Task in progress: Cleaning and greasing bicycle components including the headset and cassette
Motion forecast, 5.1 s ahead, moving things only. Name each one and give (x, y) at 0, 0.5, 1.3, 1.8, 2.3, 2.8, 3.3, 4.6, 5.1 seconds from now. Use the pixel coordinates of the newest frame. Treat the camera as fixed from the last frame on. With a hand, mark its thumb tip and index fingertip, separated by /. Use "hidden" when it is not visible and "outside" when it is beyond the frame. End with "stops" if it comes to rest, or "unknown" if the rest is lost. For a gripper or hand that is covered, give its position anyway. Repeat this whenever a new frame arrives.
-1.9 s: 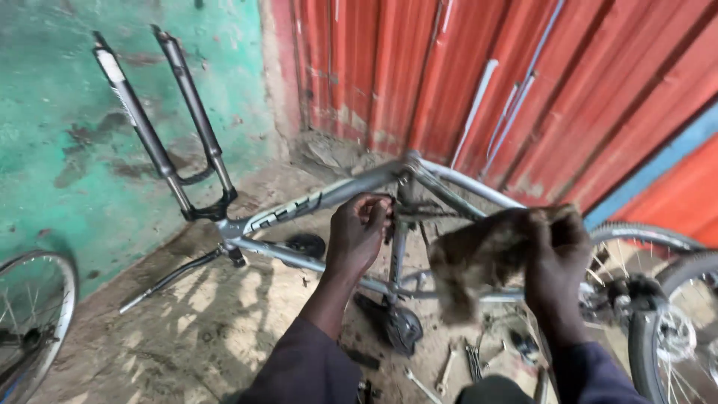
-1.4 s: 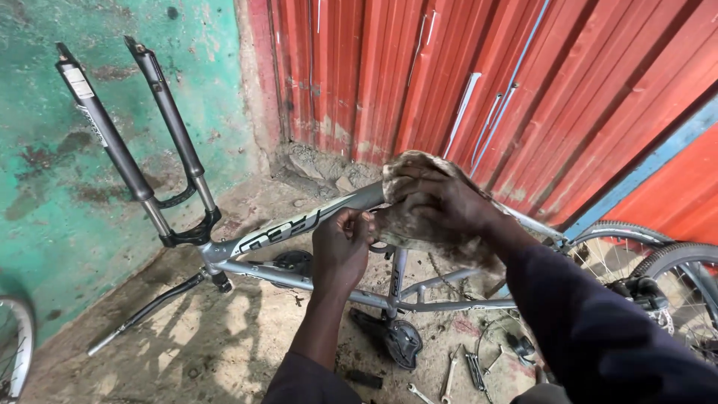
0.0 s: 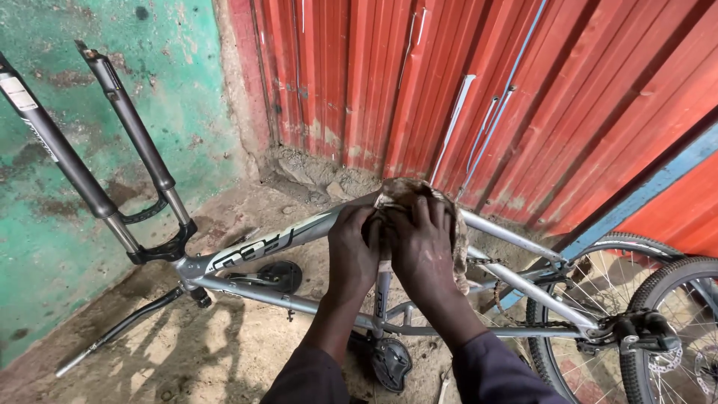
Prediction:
dirty brown rag: (417, 219) (410, 224) (394, 222) (322, 265) (389, 234) (382, 253) (392, 235) (392, 223) (321, 267)
left hand: (378, 221)/(380, 213) (377, 222)/(383, 216) (378, 225)/(383, 216) (386, 224)/(395, 210) (380, 220)/(380, 212) (374, 218)/(374, 213) (385, 219)/(394, 213) (390, 218)/(393, 215) (384, 221)/(382, 219)
right hand: (387, 229)/(386, 218) (409, 201)/(438, 161) (380, 231)/(387, 213) (387, 248)/(389, 237) (384, 229)/(389, 219) (376, 220)/(375, 209) (398, 225)/(394, 217) (391, 227)/(398, 200) (380, 233)/(383, 225)

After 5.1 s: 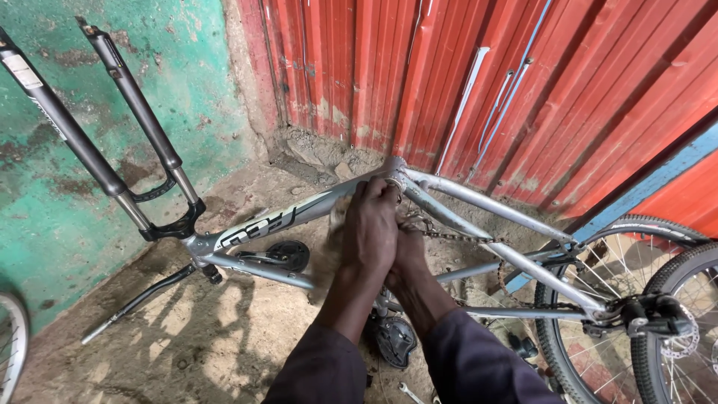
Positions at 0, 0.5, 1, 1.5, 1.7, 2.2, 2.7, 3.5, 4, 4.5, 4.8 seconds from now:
dirty brown rag: (330, 247) (394, 216) (395, 239) (403, 254) (400, 205) (389, 250) (404, 209) (422, 245) (411, 239) (433, 244) (428, 236)
left hand: (394, 200)/(392, 198) (391, 196)/(389, 196) (400, 180)/(398, 189) (386, 194)/(390, 195) (405, 191)/(406, 192) (380, 193)/(377, 190) (393, 197)/(395, 198) (324, 168)/(335, 160) (341, 190)/(353, 199) (365, 215)/(366, 219) (391, 231)/(392, 233)
right hand: (390, 212)/(392, 204) (393, 199)/(390, 196) (394, 196)/(397, 191) (389, 190)/(386, 190) (402, 206)/(399, 200) (378, 193)/(377, 190) (392, 209)/(398, 195) (388, 197)/(382, 197) (366, 197)/(360, 188) (439, 231)/(448, 195) (421, 221)/(420, 180)

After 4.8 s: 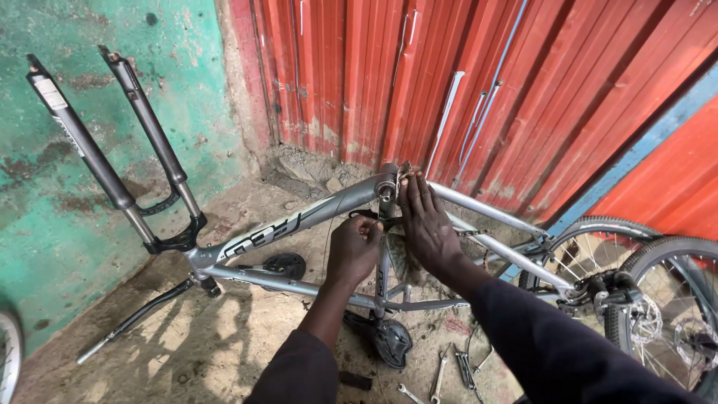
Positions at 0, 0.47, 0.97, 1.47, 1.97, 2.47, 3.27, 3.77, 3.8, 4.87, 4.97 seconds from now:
dirty brown rag: (408, 230) (410, 233) (381, 239) (376, 243) (405, 233) (407, 221) (397, 236) (501, 260) (498, 261) (607, 296) (624, 312)
left hand: (376, 227)/(377, 229) (362, 236)/(362, 237) (367, 233)/(366, 233) (359, 230)/(358, 231) (366, 215)/(361, 187) (370, 213)/(367, 179) (356, 243)/(351, 228) (389, 309)/(386, 302) (393, 315)/(391, 305) (406, 330)/(395, 328) (381, 382)/(390, 357)
right hand: (402, 218)/(399, 181) (405, 219)/(398, 200) (385, 216)/(379, 192) (364, 231)/(367, 209) (390, 188)/(392, 178) (379, 182)/(386, 169) (418, 213)/(399, 221) (491, 254)/(517, 234) (488, 258)/(510, 245) (615, 310)/(611, 294) (628, 286)/(604, 314)

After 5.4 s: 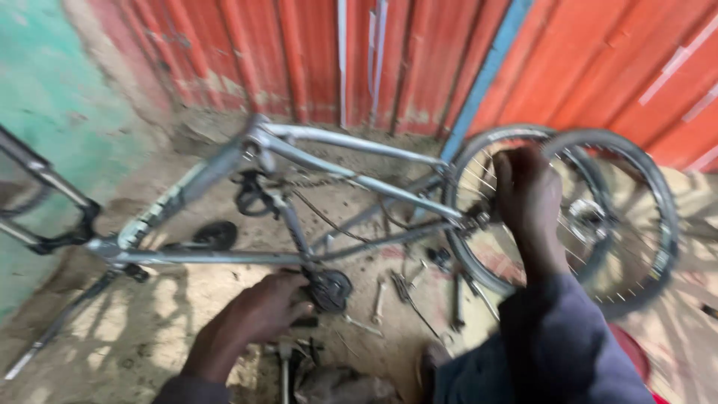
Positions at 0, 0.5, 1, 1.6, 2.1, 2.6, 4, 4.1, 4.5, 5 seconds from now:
silver bicycle frame with fork: (289, 215) (289, 215) (283, 207) (289, 210) (293, 219) (289, 212) (286, 203) (290, 209) (292, 222) (270, 209)
left hand: (304, 309)/(309, 286) (224, 182)/(198, 184) (220, 189)/(201, 187) (260, 242)/(256, 249) (283, 214)/(280, 217) (276, 204)/(273, 215) (260, 267)/(251, 266) (258, 262)/(252, 259) (281, 256)/(284, 248) (307, 263)/(307, 256)
right hand: (499, 160)/(508, 162) (352, 223)/(358, 223) (318, 254)/(307, 246) (346, 241)/(350, 234) (313, 195)/(310, 198) (296, 195)/(294, 197) (386, 190)/(397, 192) (391, 197)/(403, 194) (384, 222)/(405, 227) (502, 183)/(491, 213)

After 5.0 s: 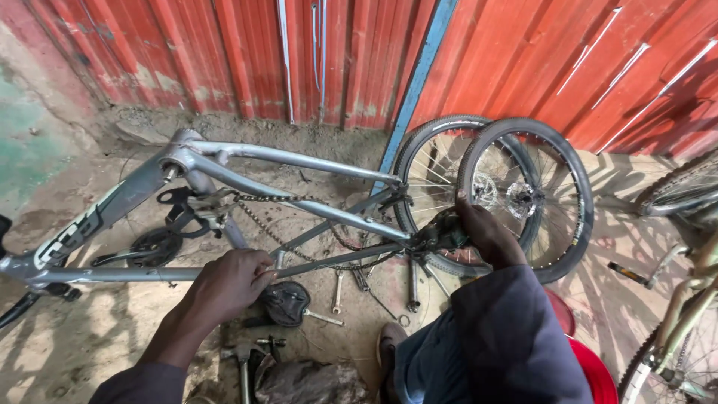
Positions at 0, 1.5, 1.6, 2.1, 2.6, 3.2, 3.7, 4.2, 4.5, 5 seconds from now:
silver bicycle frame with fork: (230, 224) (275, 209) (265, 212) (266, 214) (254, 223) (259, 208) (272, 214) (249, 198) (256, 214) (247, 217)
left hand: (270, 277)/(270, 269) (163, 172)/(177, 167) (163, 176)/(182, 174) (229, 213)/(259, 248) (263, 285)/(277, 304) (175, 191)/(201, 207) (162, 145)/(175, 157) (151, 122)/(181, 135) (184, 221)/(184, 217) (299, 380)/(281, 385)
right hand: (451, 189)/(445, 217) (343, 242)/(347, 256) (327, 247)/(333, 265) (300, 256)/(317, 278) (290, 286)/(307, 279) (316, 199)/(324, 216) unknown

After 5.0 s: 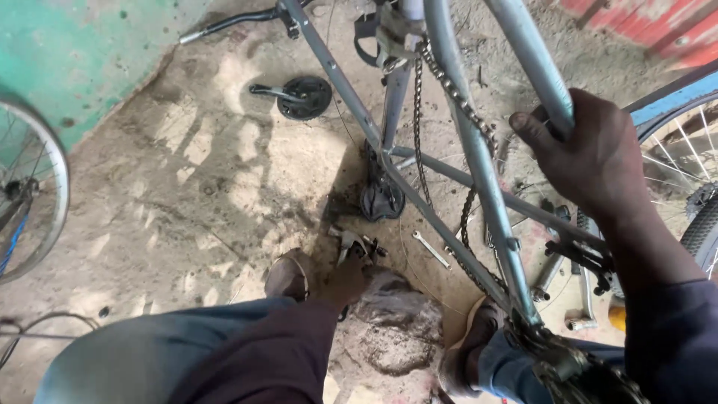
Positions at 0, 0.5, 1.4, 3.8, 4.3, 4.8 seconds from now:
silver bicycle frame with fork: (398, 84) (418, 95) (397, 118) (395, 74) stops
black crankset with chainrings: (303, 98) (303, 98) (295, 104) hidden hidden (373, 218)
left hand: (379, 278)/(361, 272) (352, 202)/(344, 198) (298, 119)/(303, 100) unknown
right hand: (522, 122)/(545, 134) (544, 139)/(560, 162) (469, 22)/(472, 32) (461, 208)/(473, 205) (519, 200)/(525, 204) (619, 165)/(610, 169)

